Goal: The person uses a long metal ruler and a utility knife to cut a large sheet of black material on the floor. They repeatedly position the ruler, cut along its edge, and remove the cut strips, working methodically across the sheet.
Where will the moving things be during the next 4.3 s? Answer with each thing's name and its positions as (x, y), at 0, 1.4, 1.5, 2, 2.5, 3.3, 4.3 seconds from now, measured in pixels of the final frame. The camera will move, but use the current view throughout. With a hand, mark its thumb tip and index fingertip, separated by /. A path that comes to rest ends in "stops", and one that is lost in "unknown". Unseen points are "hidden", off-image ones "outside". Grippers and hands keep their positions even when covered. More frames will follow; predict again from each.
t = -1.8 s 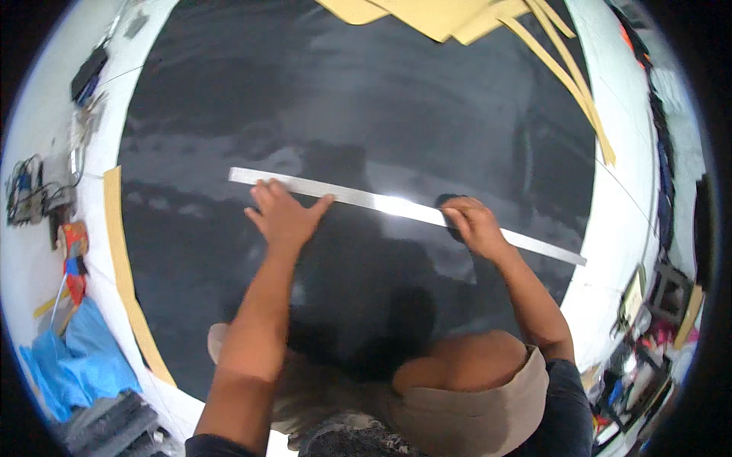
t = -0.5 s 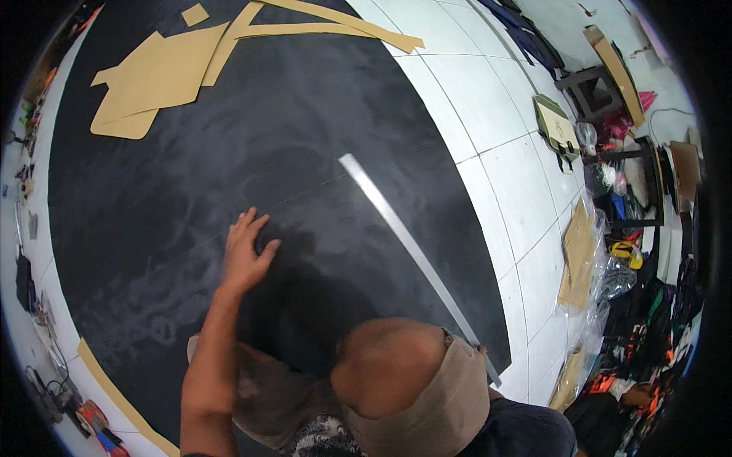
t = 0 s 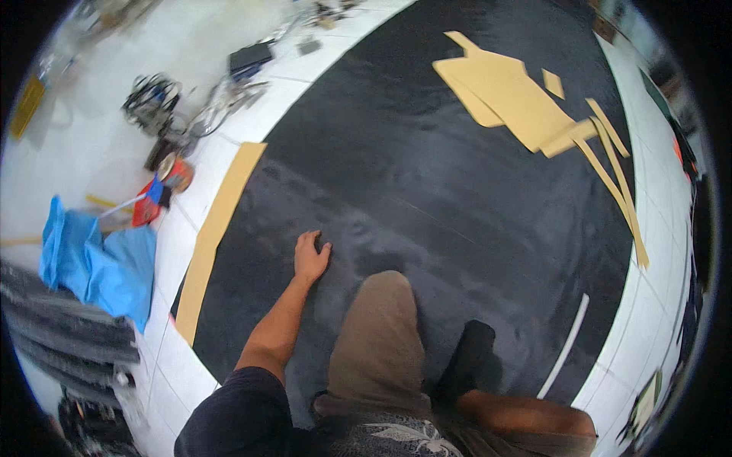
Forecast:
long metal ruler: (558, 368) (558, 368) (558, 368) (558, 368) (558, 368) (498, 413) (524, 436)
rectangular tan cardboard template: (212, 234) (250, 258) (256, 254) (635, 368) outside outside outside
thin yellow marking tool: hidden hidden hidden (589, 437) outside hidden outside
left hand: (329, 245)/(318, 233) (250, 266)/(251, 275) (253, 256)/(248, 262) (597, 293)/(598, 267) (623, 414)/(625, 405) (552, 335)/(572, 294) (580, 329)/(600, 294)
right hand: (551, 396)/(557, 395) outside outside (596, 434)/(600, 431) outside outside outside

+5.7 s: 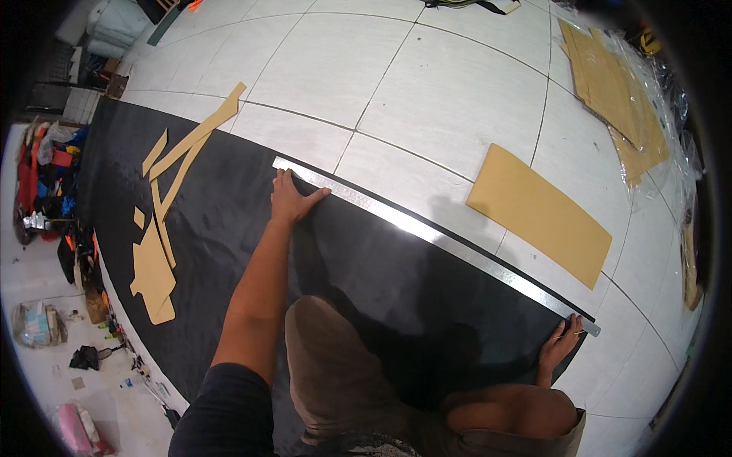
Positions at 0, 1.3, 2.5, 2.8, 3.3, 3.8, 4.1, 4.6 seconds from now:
long metal ruler: (428, 233) (448, 252) (441, 251) stops
thin yellow marking tool: hidden (565, 331) (596, 332) (603, 332) (603, 333) (592, 325) (575, 310) (566, 307)
right hand: (564, 323)/(575, 316) (556, 320)/(568, 313) (583, 325)/(588, 318) (598, 322)/(596, 319) (598, 324)/(597, 324) (586, 316)/(587, 316) (570, 305)/(570, 306) (559, 301)/(560, 300)

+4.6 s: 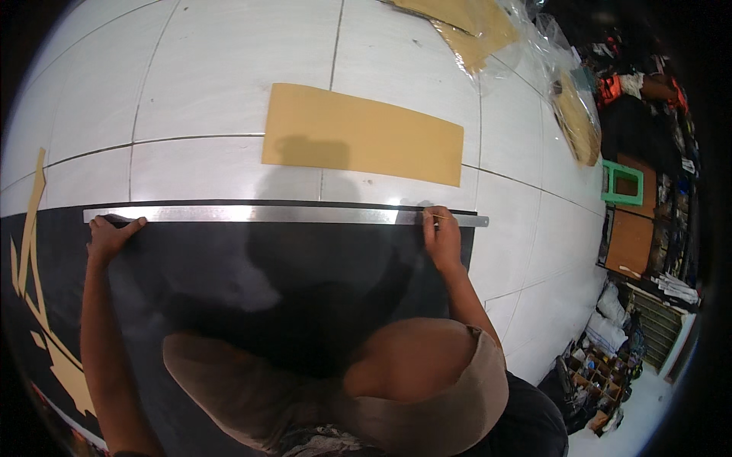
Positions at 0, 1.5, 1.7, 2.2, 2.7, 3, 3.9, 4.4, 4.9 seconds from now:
long metal ruler: (286, 215) (192, 216) (199, 213) (253, 209) (279, 212) (285, 253) (290, 259) (292, 262) (297, 258)
rectangular tan cardboard template: (364, 135) (364, 135) (364, 135) (364, 135) (364, 135) (364, 135) (386, 143) (478, 189) (473, 230)
thin yellow marking tool: (439, 217) hidden hidden hidden (412, 241) (411, 270) (323, 100) (499, 126) (455, 180)
left hand: (143, 223)/(97, 217) (159, 223)/(106, 218) (161, 221)/(108, 215) (155, 221)/(104, 217) (147, 219)/(101, 210) (152, 257)/(107, 249) unknown
right hand: (428, 215)/(428, 212) (107, 208)/(109, 205) (114, 204)/(117, 202) (319, 205)/(318, 199) (418, 240)/(415, 218) (413, 269)/(410, 251) (316, 129)/(328, 90) (483, 135)/(485, 126) (449, 197)/(449, 181)

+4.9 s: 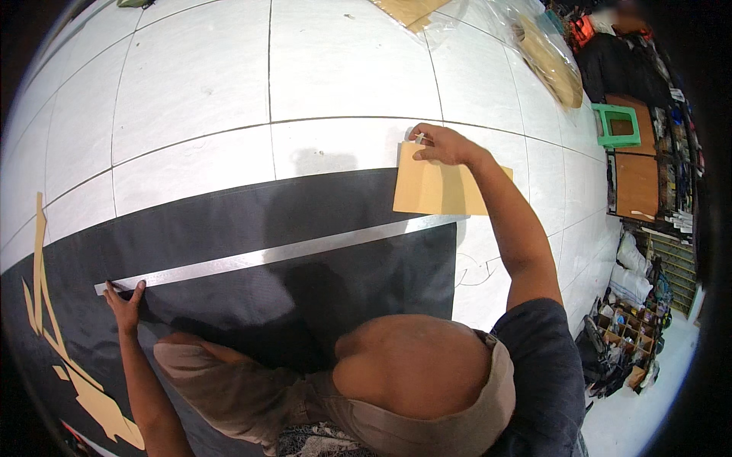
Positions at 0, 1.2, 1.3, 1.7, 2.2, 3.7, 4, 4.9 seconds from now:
long metal ruler: (286, 251) (282, 262) (282, 263) (281, 266) (281, 270) (194, 287) (194, 285) (186, 288)
rectangular tan cardboard template: (453, 186) (451, 198) (449, 197) (450, 200) (450, 196) (191, 244) stops
thin yellow marking tool: (419, 138) (403, 167) (400, 167) hidden hidden (120, 214) stops
right hand: (416, 156)/(414, 141) (402, 186)/(401, 165) (402, 186)/(401, 166) (402, 188)/(401, 171) (407, 188)/(407, 168) (122, 231)/(126, 214) stops

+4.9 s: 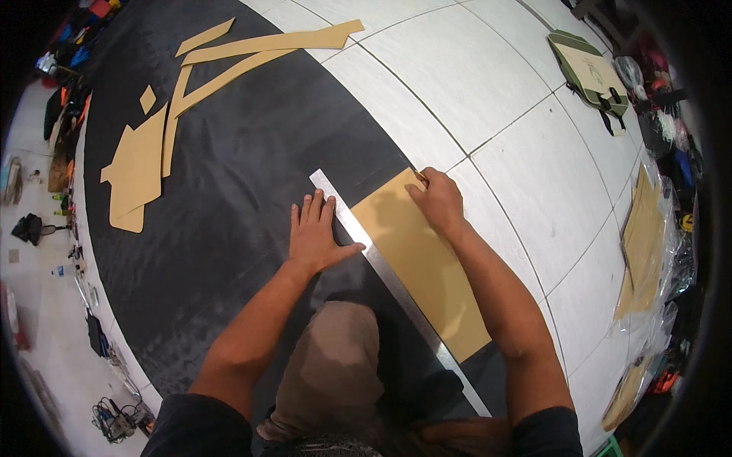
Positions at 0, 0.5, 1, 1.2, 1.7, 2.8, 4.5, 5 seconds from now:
long metal ruler: (395, 284) (396, 287) (392, 286) (399, 291) (415, 334) (409, 337) (411, 339) (423, 328)
rectangular tan cardboard template: (420, 260) (419, 263) (418, 261) (458, 276) (534, 399) (515, 424) (518, 422) (513, 354)
thin yellow marking tool: (420, 176) (420, 177) (417, 177) (464, 201) (552, 372) (537, 394) (536, 394) (545, 318)
left hand: (361, 246)/(329, 197) (361, 254)/(324, 195) (361, 253)/(324, 193) (363, 249)/(326, 190) (339, 232)/(308, 176) (323, 218)/(295, 165) (326, 225)/(297, 171) (368, 251)/(335, 187)
right hand: (411, 187)/(423, 182) (410, 187)/(420, 181) (411, 188)/(421, 180) (454, 213)/(464, 207) (544, 378)/(549, 374) (528, 397)/(533, 394) (529, 396)/(534, 394) (531, 321)/(538, 320)

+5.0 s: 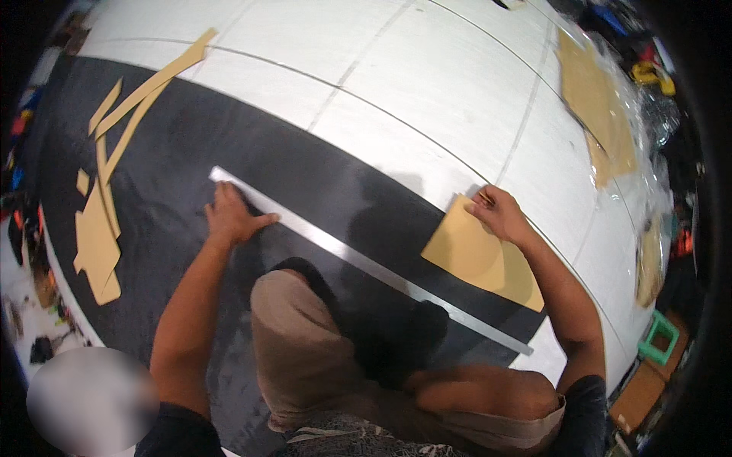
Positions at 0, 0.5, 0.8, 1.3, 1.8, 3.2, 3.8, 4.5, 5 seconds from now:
long metal ruler: (366, 265) (336, 248) (331, 244) (334, 247) (327, 246) (383, 274) (403, 286) (375, 273) (340, 251)
rectangular tan cardboard template: (483, 251) (367, 202) (355, 206) (352, 210) (371, 172) stops
thin yellow marking tool: (486, 199) (327, 116) (311, 127) (306, 133) hidden (471, 321) (528, 348) hidden hidden
left hand: (275, 220)/(224, 182) (277, 222)/(224, 185) (276, 221)/(224, 185) (273, 223)/(222, 185) (272, 223)/(220, 186) (261, 214)/(222, 178) (237, 203)/(200, 172) (252, 211)/(207, 178) (268, 218)/(215, 182)
right hand: (471, 209)/(480, 205) (314, 133)/(330, 129) (301, 143)/(314, 136) (299, 148)/(313, 137) (258, 155)/(262, 153) (465, 313)/(462, 308) (526, 339)/(522, 338) (465, 319)/(467, 311) (311, 234)/(306, 226)

